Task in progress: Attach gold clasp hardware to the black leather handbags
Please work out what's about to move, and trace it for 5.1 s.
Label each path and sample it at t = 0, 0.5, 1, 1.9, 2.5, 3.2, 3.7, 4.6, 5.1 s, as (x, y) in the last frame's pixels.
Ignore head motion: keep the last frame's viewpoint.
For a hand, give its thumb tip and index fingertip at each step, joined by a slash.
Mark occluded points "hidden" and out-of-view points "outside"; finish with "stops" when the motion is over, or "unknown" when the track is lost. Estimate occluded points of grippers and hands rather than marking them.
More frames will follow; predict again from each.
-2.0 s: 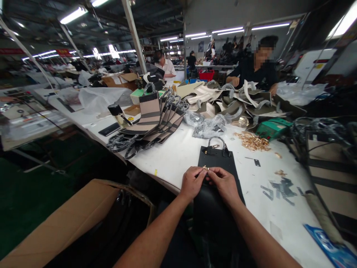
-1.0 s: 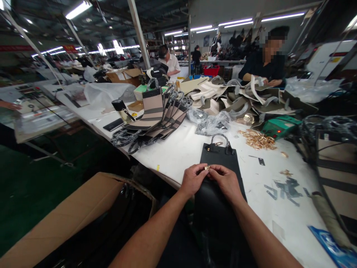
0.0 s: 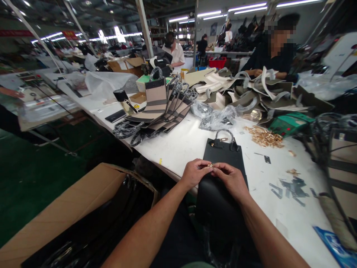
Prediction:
black leather handbag panel: (220, 194) (220, 194) (220, 194) (220, 194) (221, 186) (226, 176) (225, 174) (220, 174) (218, 174)
gold clasp: (210, 165) (212, 166) (211, 165) (211, 164) (224, 159) (224, 161) (234, 142) (223, 138) (223, 139)
left hand: (212, 168)/(211, 165) (212, 169)/(213, 165) (212, 168)/(214, 165) (211, 167)/(210, 161) (214, 153)/(206, 144) (226, 142)/(223, 141) (211, 134)/(222, 141) (207, 135)/(218, 142) (204, 134)/(217, 141)
right hand: (214, 169)/(212, 168) (215, 169)/(214, 170) (216, 165)/(213, 167) (215, 167)/(212, 163) (231, 160)/(225, 159) (230, 160)/(224, 160) (237, 142)/(235, 139) (226, 139)/(222, 138) (226, 140)/(223, 138)

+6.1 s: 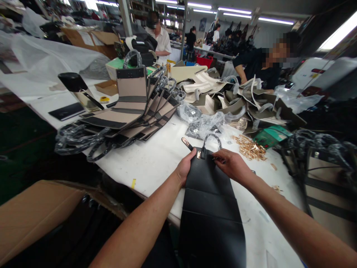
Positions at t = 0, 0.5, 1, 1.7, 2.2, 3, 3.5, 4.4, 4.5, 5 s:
black leather handbag panel: (210, 204) (211, 205) (211, 204) (210, 205) (209, 204) (209, 191) (212, 210) outside outside outside
left hand: (196, 150)/(208, 157) (196, 151)/(209, 158) (198, 151)/(210, 159) (198, 153)/(211, 162) (198, 152)/(211, 162) (197, 151)/(211, 159) (197, 152)/(212, 160) (181, 243)/(186, 203) (180, 250)/(187, 211) (183, 266)/(191, 225)
right hand: (217, 161)/(212, 158) (216, 162)/(211, 160) (215, 162)/(214, 159) (212, 162)/(212, 162) (212, 162)/(210, 162) (214, 161)/(210, 164) (221, 164)/(217, 153) (237, 214)/(245, 210) (240, 223)/(255, 221) (269, 217)/(251, 187)

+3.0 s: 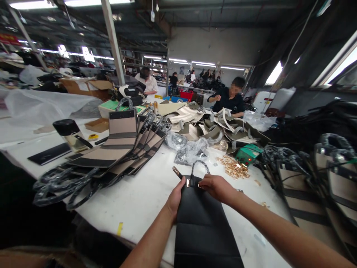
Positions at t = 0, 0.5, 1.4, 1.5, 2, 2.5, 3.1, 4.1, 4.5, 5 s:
black leather handbag panel: (202, 222) (208, 245) outside outside outside outside hidden outside outside outside
left hand: (187, 179)/(200, 185) (186, 180)/(201, 187) outside/(176, 236) outside/(178, 245) outside/(183, 262) outside/(130, 256) outside (195, 224)/(194, 202) (190, 217)/(185, 215) (186, 210)/(176, 210)
right hand: (203, 187)/(200, 191) (209, 189)/(204, 178) (218, 236)/(228, 231) (221, 244)/(236, 241) (248, 235)/(232, 208) (243, 260)/(222, 238) outside (201, 211)/(195, 209) (192, 211)/(190, 211) (239, 180)/(238, 178)

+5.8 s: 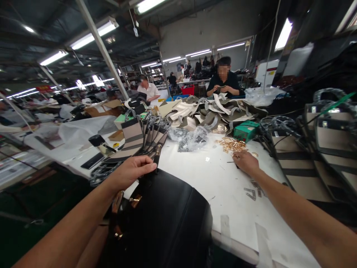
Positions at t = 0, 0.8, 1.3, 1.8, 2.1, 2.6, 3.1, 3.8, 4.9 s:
black leather handbag panel: (170, 223) outside (206, 261) (226, 215) (225, 213) (225, 212) (227, 212) (224, 209) (222, 208)
small gold hardware piece: (234, 153) (221, 176) (254, 193) (206, 183) (191, 182) (189, 184) (188, 186) (192, 182) (185, 187)
left hand: (157, 167)/(152, 171) (126, 212)/(120, 217) (147, 190)/(141, 198) (191, 183)/(187, 185) (189, 181)/(187, 185) (187, 181)/(187, 186) stops
right hand: (235, 158)/(234, 156) (228, 169)/(222, 175) (258, 205)/(251, 200) (209, 179)/(207, 182) (190, 184)/(190, 182) (191, 186)/(189, 184) (191, 188)/(187, 186) (192, 183)/(191, 181) (189, 189)/(185, 188)

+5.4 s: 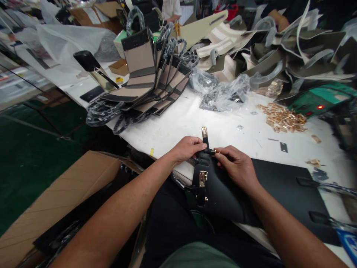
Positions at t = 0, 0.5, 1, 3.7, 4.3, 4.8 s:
black leather handbag panel: (259, 195) (256, 192) (256, 195) (122, 73) (115, 80) (123, 80)
left hand: (209, 147)/(205, 150) (208, 147)/(204, 151) (208, 147)/(205, 151) (182, 150)/(185, 155) (185, 150)/(184, 155) (189, 149)/(188, 150)
right hand: (217, 155)/(213, 153) (213, 158)/(207, 154) (210, 159)/(203, 156) outside (143, 82)/(147, 78) (202, 133)/(202, 123)

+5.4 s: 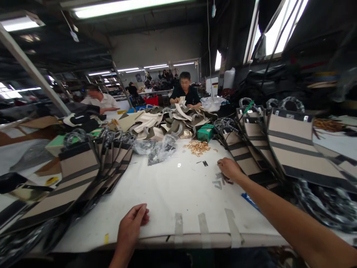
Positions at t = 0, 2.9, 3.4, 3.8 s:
right hand: (221, 165)/(218, 164) (302, 138)/(308, 143) outside outside

